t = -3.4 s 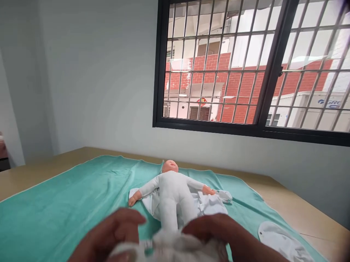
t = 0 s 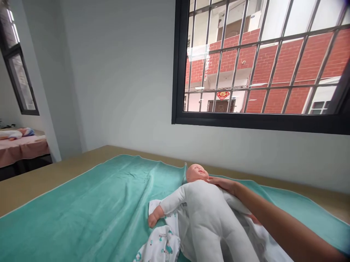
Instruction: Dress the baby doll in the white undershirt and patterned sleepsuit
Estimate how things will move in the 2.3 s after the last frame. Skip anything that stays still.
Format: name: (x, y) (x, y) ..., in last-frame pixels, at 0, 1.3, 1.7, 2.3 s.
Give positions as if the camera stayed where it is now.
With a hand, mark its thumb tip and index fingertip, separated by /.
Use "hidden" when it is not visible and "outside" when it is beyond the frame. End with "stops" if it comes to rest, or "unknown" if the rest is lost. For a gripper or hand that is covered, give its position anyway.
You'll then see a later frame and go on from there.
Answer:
baby doll: (207, 207) hidden (87, 198) (87, 198)
white long-sleeved baby top: (257, 237) (257, 237) (257, 237) (217, 231)

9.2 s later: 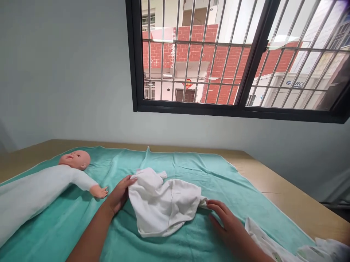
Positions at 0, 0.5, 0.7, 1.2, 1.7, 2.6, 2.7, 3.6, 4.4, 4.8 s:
white undershirt with pale green print: (164, 204) (153, 196) (153, 195) (187, 195) (171, 238) (163, 228) (158, 220) (169, 219) (162, 198) (163, 197)
left hand: (139, 178)/(139, 177) (121, 174)/(115, 174) (121, 174)/(115, 175) (128, 157)/(130, 152) (175, 174)/(169, 187) (148, 194)/(141, 204) (140, 193)/(132, 196) (137, 165)/(134, 166) (130, 175)/(128, 178) (130, 174)/(129, 178)
right hand: (210, 217)/(204, 208) (199, 215)/(188, 206) (181, 208)/(178, 209) (195, 151)/(194, 156) (159, 220)/(157, 228) (176, 186)/(175, 187) (185, 171)/(186, 173) (195, 160)/(195, 165) (190, 171)/(196, 177) (191, 171)/(194, 177)

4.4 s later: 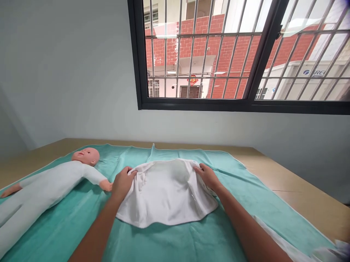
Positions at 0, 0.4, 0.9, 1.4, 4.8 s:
white undershirt with pale green print: (167, 194) (167, 193) (169, 192) (169, 194) (184, 191)
left hand: (135, 171)/(134, 173) (136, 170)/(135, 173) (140, 168)/(140, 170) (139, 168)/(140, 169) unknown
right hand: (195, 167)/(201, 173) (196, 168)/(199, 173) (199, 167)/(199, 171) (218, 161)/(216, 158) (232, 168)/(232, 161)

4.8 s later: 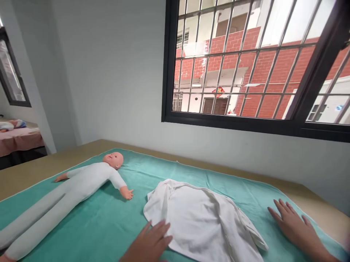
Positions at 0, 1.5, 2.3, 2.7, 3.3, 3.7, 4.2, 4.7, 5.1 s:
white undershirt with pale green print: (200, 221) (191, 221) (194, 222) stops
right hand: (268, 210)/(269, 199) (231, 251)/(228, 239) (261, 248)/(259, 246) (218, 232)/(216, 216) (168, 205)/(175, 193) (179, 195)/(182, 186) (194, 203)/(199, 193) (182, 225)/(185, 208) (198, 248)/(200, 222)

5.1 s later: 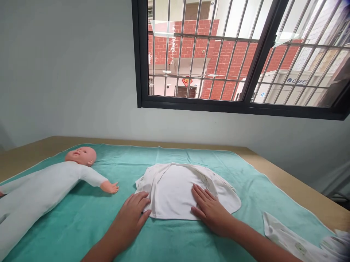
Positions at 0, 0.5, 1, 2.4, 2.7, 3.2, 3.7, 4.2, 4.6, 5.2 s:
left hand: (149, 210)/(152, 203) (153, 219)/(160, 211) (156, 219)/(161, 207) (153, 219)/(158, 207) (156, 219)/(162, 211) (152, 216)/(158, 220) (152, 219)/(158, 223) (196, 194)/(200, 190) (209, 199)/(211, 189) (210, 199)/(213, 191)
right hand: (192, 208)/(190, 189) (220, 224)/(209, 204) (242, 209)/(235, 208) (248, 207)/(240, 209) (205, 212)/(198, 194) (194, 235)/(184, 206) (212, 213)/(204, 196) (214, 214)/(215, 219) (234, 220)/(225, 213) (239, 201)/(238, 199)

